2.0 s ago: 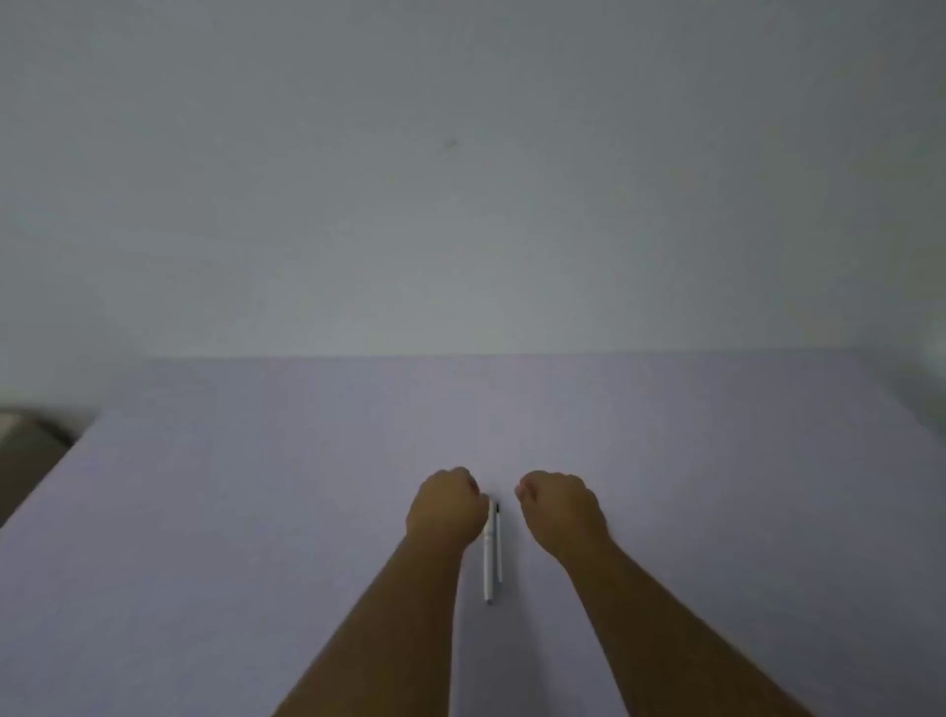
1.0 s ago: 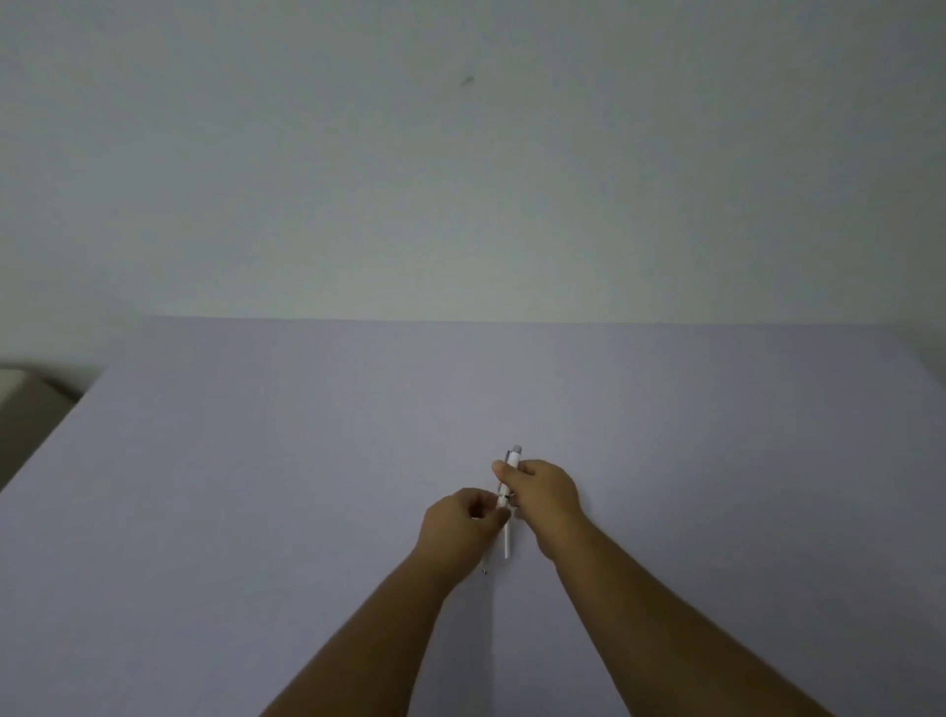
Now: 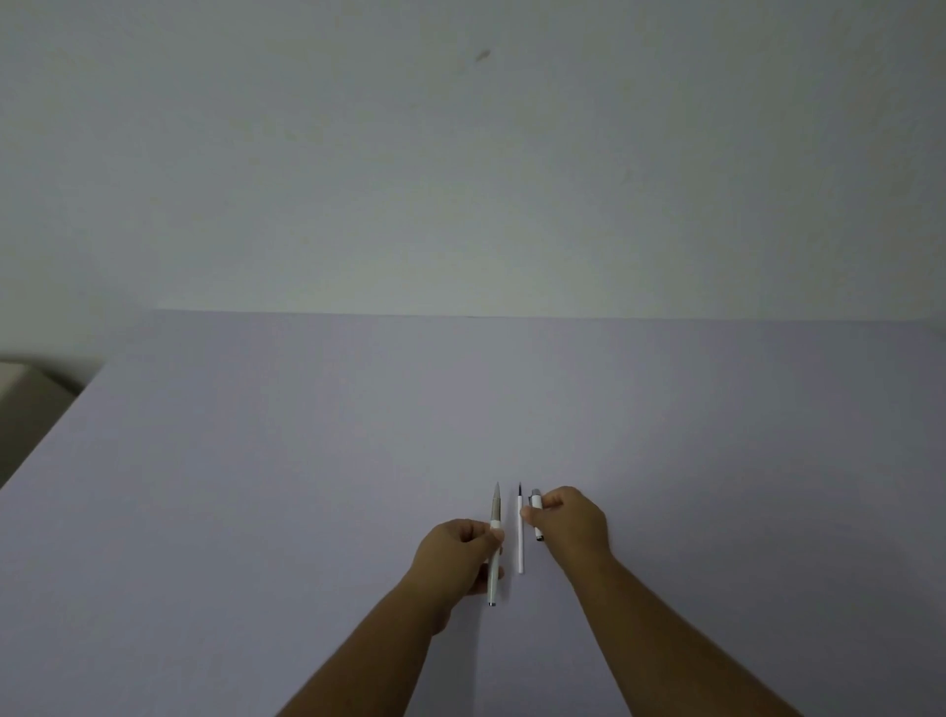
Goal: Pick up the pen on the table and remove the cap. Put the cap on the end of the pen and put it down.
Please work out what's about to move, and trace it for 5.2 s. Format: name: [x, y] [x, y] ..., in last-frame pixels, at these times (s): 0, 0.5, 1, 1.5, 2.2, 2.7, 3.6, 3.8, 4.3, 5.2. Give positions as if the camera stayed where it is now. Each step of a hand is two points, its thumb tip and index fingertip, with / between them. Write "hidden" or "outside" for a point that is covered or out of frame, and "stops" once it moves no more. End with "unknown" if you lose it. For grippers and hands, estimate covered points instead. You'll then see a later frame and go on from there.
white pen barrel: [494, 562] [492, 563] [495, 517] [500, 527] [512, 535] [512, 537] [512, 540] [511, 537] [509, 520] [507, 522]
silver pen tip section: [497, 501] [495, 500] [511, 499] [520, 513] [532, 519] [532, 522] [533, 520] [537, 515] [553, 467] [551, 517]
left hand: [498, 524]/[502, 546] [498, 524]/[500, 544] [493, 510]/[506, 529] [501, 507]/[496, 529] [513, 511]/[505, 527] [511, 513]/[503, 539] [510, 512]/[504, 538] [507, 511]/[503, 535] [504, 494]/[524, 493] [503, 514]/[520, 511]
right hand: [522, 508]/[539, 512] [527, 500]/[546, 509] [497, 490]/[499, 503] [515, 501]/[520, 513] [525, 514]/[527, 511] [528, 503]/[530, 516] [527, 510]/[525, 508] [528, 514]/[524, 515] [547, 462]/[542, 461] [553, 513]/[552, 515]

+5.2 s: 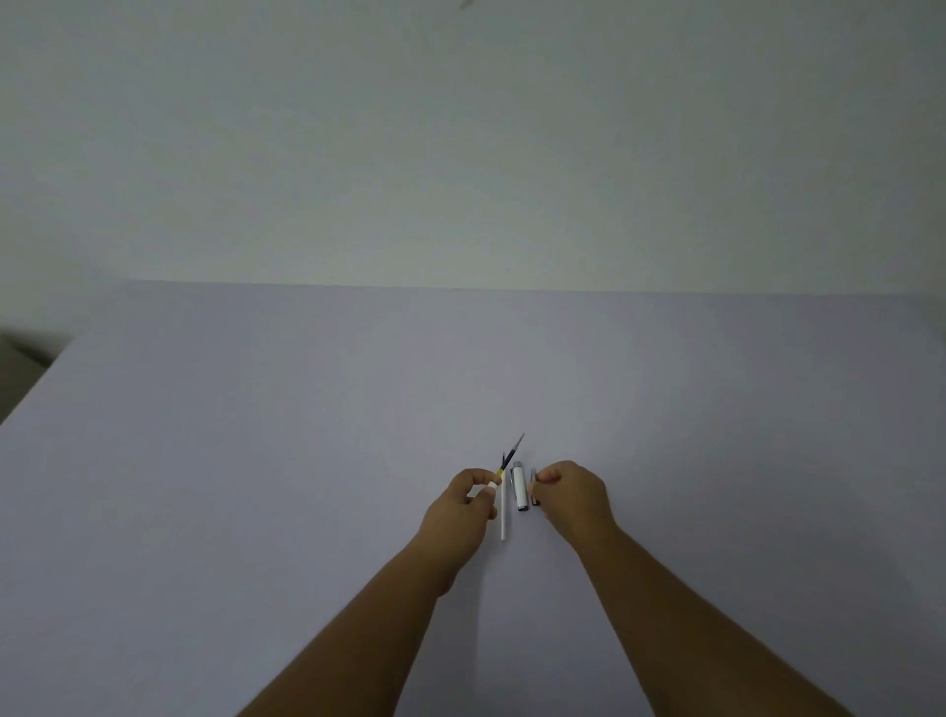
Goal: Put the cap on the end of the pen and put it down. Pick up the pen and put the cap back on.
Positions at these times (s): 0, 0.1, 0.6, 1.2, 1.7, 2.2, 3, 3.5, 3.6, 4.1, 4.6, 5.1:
white pen barrel: [488, 489] [489, 490] [497, 479] [491, 485] [482, 500] [465, 510] [440, 507] [467, 509] [474, 505] [488, 494] [477, 493] [479, 493]
white ink refill: [503, 500] [503, 500] [503, 500] [503, 500] [503, 500] [505, 499] [487, 492] [503, 456] [503, 462] [503, 480] [491, 472] [491, 474]
translucent refill with dark ink: [508, 458] [509, 458] [514, 448] [550, 483] [544, 489] [542, 484] [540, 477] stops
left hand: [485, 483]/[502, 480] [485, 484]/[504, 482] [497, 468]/[513, 467] [490, 487]/[501, 481] [488, 487]/[486, 475] [471, 490]/[469, 480] [443, 502]/[444, 492] [470, 502]/[478, 497] [477, 500]/[483, 493] [494, 487]/[499, 482] [480, 480]/[487, 483] [479, 482]/[487, 485]
right hand: [535, 483]/[535, 485] [533, 482]/[535, 489] [522, 452]/[515, 456] [548, 472]/[555, 486] [542, 473]/[556, 494] [511, 458]/[515, 466] [487, 471]/[493, 481] [517, 439]/[508, 453] [516, 446]/[508, 462] [511, 460]/[513, 474] [549, 478]/[546, 496] [536, 474]/[544, 489]

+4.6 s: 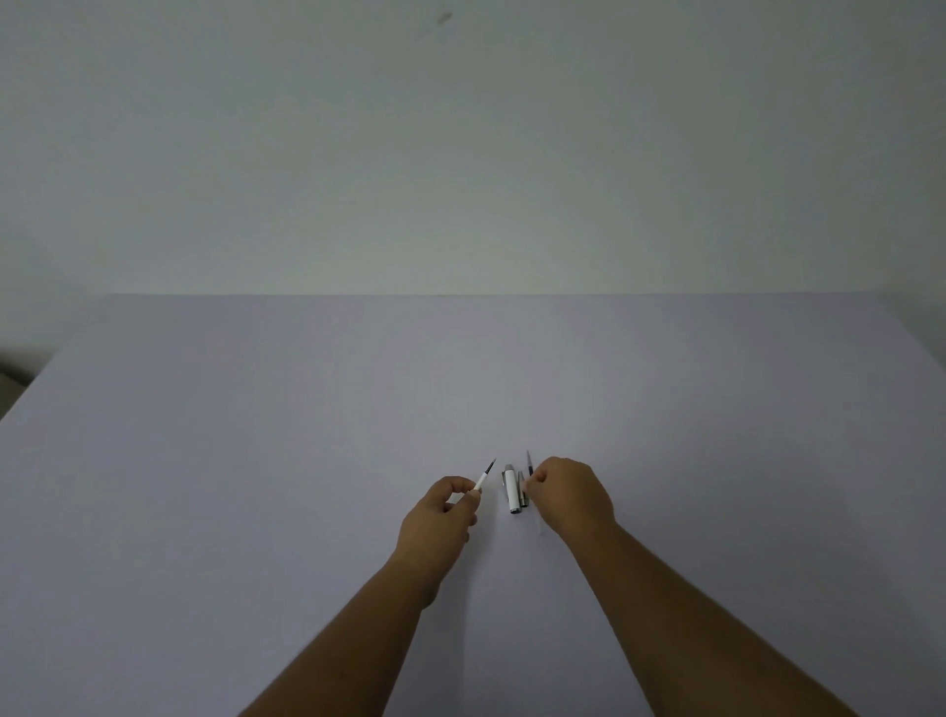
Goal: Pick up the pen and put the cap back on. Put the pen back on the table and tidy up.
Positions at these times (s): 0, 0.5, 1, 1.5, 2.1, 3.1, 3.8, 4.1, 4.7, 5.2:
white pen barrel: [470, 497] [472, 497] [468, 500] [476, 500] [488, 508] [492, 518] [496, 508] [496, 511] [502, 508] [505, 506]
silver pen tip section: [523, 491] [522, 493] [523, 472] [524, 447] [518, 468] [515, 500] [519, 494] [520, 498] [527, 495] [528, 495]
white ink refill: [483, 476] [483, 478] [481, 481] [490, 482] [499, 500] hidden hidden hidden hidden hidden
left hand: [473, 484]/[479, 487] [472, 486]/[480, 488] [470, 489]/[478, 491] [475, 488]/[484, 492] [492, 499]/[494, 508] [502, 518]/[501, 529] [505, 506]/[504, 512] [508, 508]/[505, 513] [512, 507]/[510, 514] [516, 508]/[515, 514]
right hand: [540, 479]/[538, 498] [527, 476]/[535, 490] [519, 475]/[533, 493] [526, 442]/[518, 455] [520, 474]/[515, 463] [510, 487]/[520, 507] [517, 482]/[525, 501] [515, 486]/[524, 508] [524, 477]/[534, 507] [518, 480]/[533, 514]

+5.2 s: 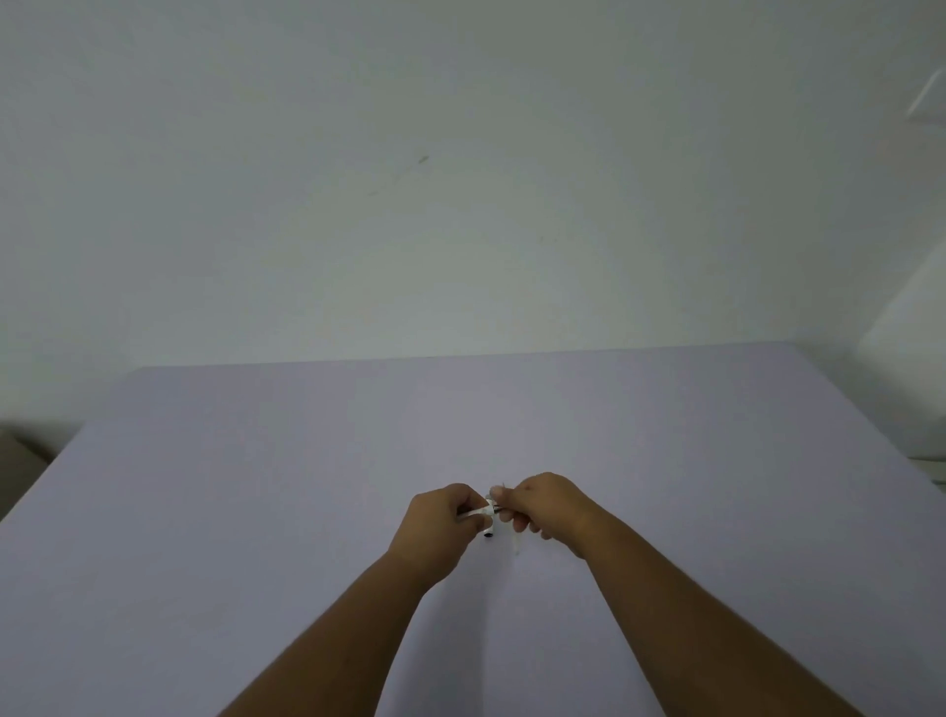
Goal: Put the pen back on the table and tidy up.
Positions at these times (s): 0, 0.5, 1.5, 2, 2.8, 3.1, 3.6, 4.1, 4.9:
white pen barrel: [477, 512] [477, 508] [479, 505] [466, 505] [449, 543] [461, 543] [474, 547] [478, 545] [475, 540]
white pen cap with clip: [489, 528] [489, 528] [489, 528] [489, 528] [488, 468] [493, 462] [495, 473] [492, 483] [478, 490]
silver pen tip section: [498, 507] [498, 504] [498, 499] [488, 487] [462, 494] [477, 493] [487, 501] hidden hidden
left hand: [487, 513]/[485, 516] [485, 509]/[484, 511] [484, 504]/[484, 509] [464, 506]/[470, 503] [461, 526]/[459, 523] [476, 526]/[474, 522] [487, 529]/[486, 525] [490, 523]/[488, 518] [481, 520]/[480, 521]
right hand: [488, 491]/[500, 517] [493, 497]/[498, 508] [495, 501]/[500, 507] [500, 465]/[502, 477] [490, 453]/[480, 469] [492, 450]/[487, 455] [493, 463]/[487, 468] [489, 473]/[486, 478] [524, 490]/[517, 502]

